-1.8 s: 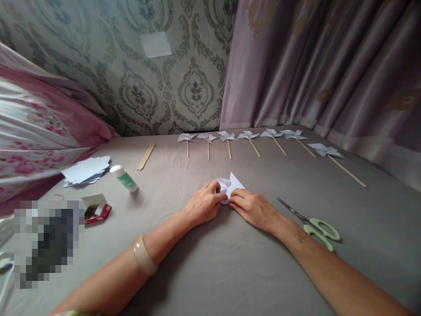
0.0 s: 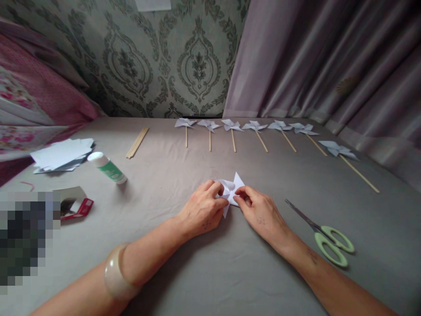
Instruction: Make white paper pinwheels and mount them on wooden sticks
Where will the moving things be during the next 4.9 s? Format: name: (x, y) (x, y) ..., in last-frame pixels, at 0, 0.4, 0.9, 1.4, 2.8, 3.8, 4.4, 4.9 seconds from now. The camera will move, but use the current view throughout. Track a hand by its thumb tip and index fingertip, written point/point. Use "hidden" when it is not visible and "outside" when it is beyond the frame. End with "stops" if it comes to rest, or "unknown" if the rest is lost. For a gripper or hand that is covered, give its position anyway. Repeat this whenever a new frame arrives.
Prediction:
left hand: (221, 205)/(226, 208) (220, 205)/(226, 208) (221, 205)/(227, 208) (221, 206)/(227, 207) (221, 203)/(226, 205) (223, 208)/(226, 207) (228, 209)/(225, 208) (227, 208)/(227, 209)
right hand: (237, 196)/(234, 197) (236, 196)/(231, 197) (236, 196)/(229, 196) (235, 197)/(229, 195) (236, 196)/(233, 200) (248, 185)/(240, 184) (236, 208)/(235, 210) (236, 197)/(233, 195)

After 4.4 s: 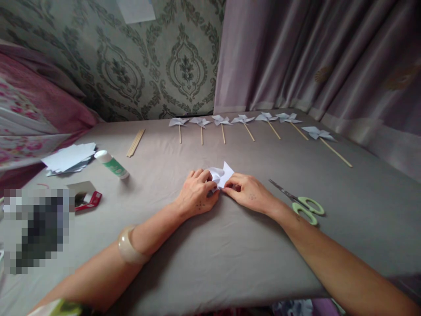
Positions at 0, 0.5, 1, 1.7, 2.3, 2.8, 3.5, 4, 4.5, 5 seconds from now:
left hand: (218, 191)/(216, 191) (217, 190)/(217, 191) (217, 190)/(221, 186) (218, 190)/(225, 186) (218, 190)/(224, 187) (222, 191)/(222, 189) (228, 194)/(221, 191) (226, 192)/(221, 190) (222, 188)/(220, 188) (219, 186)/(219, 186)
right hand: (224, 189)/(224, 191) (225, 181)/(223, 180) (225, 182)/(223, 181) (226, 181)/(222, 181) (225, 182)/(219, 181) (227, 179)/(220, 182) (230, 180)/(220, 182) (241, 178)/(238, 181) (239, 181)/(240, 185) (239, 186)/(245, 195)

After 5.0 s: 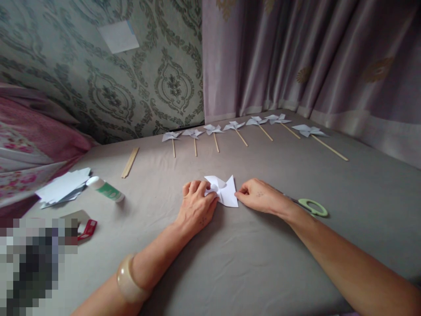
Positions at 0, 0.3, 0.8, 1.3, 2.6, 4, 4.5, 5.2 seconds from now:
green and white glue stick: (106, 190) (106, 190) (106, 190) (106, 190) hidden (234, 181) (218, 185) (215, 183)
right hand: (237, 195)/(244, 204) (235, 200)/(241, 209) (231, 207)/(235, 215) (229, 210)/(224, 207) (232, 194)/(228, 196) (236, 183)/(240, 173) (220, 185)/(214, 178) (215, 182)/(210, 176)

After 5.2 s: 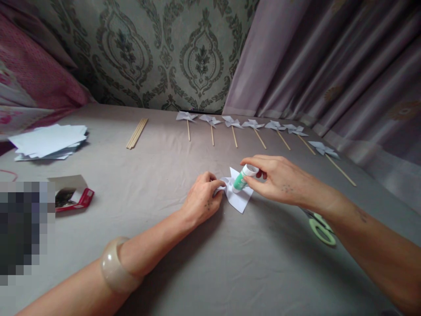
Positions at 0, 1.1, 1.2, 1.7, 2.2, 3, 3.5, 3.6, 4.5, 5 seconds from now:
green and white glue stick: (244, 178) (250, 183) (254, 184) (270, 183) (277, 158) (264, 164) stops
left hand: (220, 191)/(227, 187) (222, 189)/(227, 186) (222, 190)/(228, 188) (221, 193)/(229, 194) (222, 193)/(229, 193) (224, 195)/(228, 194) (224, 196)/(228, 195) (224, 194)/(228, 193) (226, 195)/(232, 190) (228, 196)/(235, 193)
right hand: (247, 177)/(239, 169) (255, 178)/(243, 171) (259, 180)/(244, 172) (281, 184)/(279, 178) (269, 166)/(263, 165) (258, 185)/(258, 185) (237, 197)/(235, 199) stops

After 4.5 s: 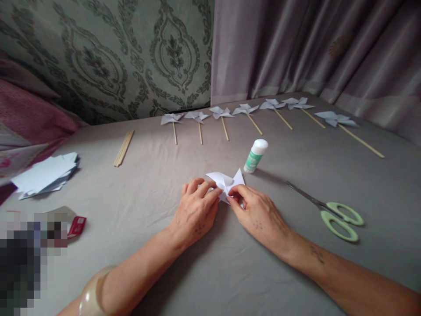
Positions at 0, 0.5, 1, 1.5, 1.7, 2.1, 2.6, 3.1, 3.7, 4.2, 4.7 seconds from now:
white paper pinwheel: (226, 186) (225, 186) (225, 186) (224, 187) (224, 187) (224, 188) (224, 186) (229, 188) (222, 189) (217, 189) (217, 191)
left hand: (216, 200)/(224, 193) (218, 201)/(228, 196) (218, 201)/(228, 196) (215, 202)/(227, 196) (215, 202)/(226, 197) (221, 211)/(229, 201) (234, 209)/(234, 206) (228, 207)/(231, 204) (211, 201)/(219, 201) (214, 201)/(214, 198) (214, 204)/(215, 206)
right hand: (231, 198)/(228, 198) (232, 198)/(229, 200) (233, 198)/(228, 199) (237, 194)/(226, 193) (236, 195)/(227, 195) (235, 195)/(228, 196) (236, 192)/(226, 194) (249, 186)/(237, 180) (237, 199)/(227, 195) (230, 201)/(227, 204) (229, 207)/(226, 211)

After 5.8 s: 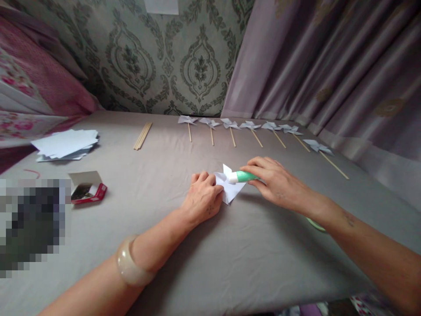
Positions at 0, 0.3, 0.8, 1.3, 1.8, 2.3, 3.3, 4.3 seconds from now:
green and white glue stick: (244, 176) (236, 176) (232, 178) (227, 177) (222, 178) (240, 160) (269, 164) (270, 164)
left hand: (222, 193)/(219, 198) (221, 194)/(217, 199) (221, 194)/(217, 200) (220, 194)/(218, 199) (220, 193)/(217, 199) (222, 192)/(220, 197) (223, 191)/(225, 192) (222, 191)/(224, 193)
right hand: (249, 180)/(238, 176) (239, 177)/(231, 178) (232, 181)/(229, 180) (227, 181)/(229, 182) (224, 178)/(229, 182) (246, 164)/(237, 160) (260, 174)/(266, 169) (230, 194)/(229, 197)

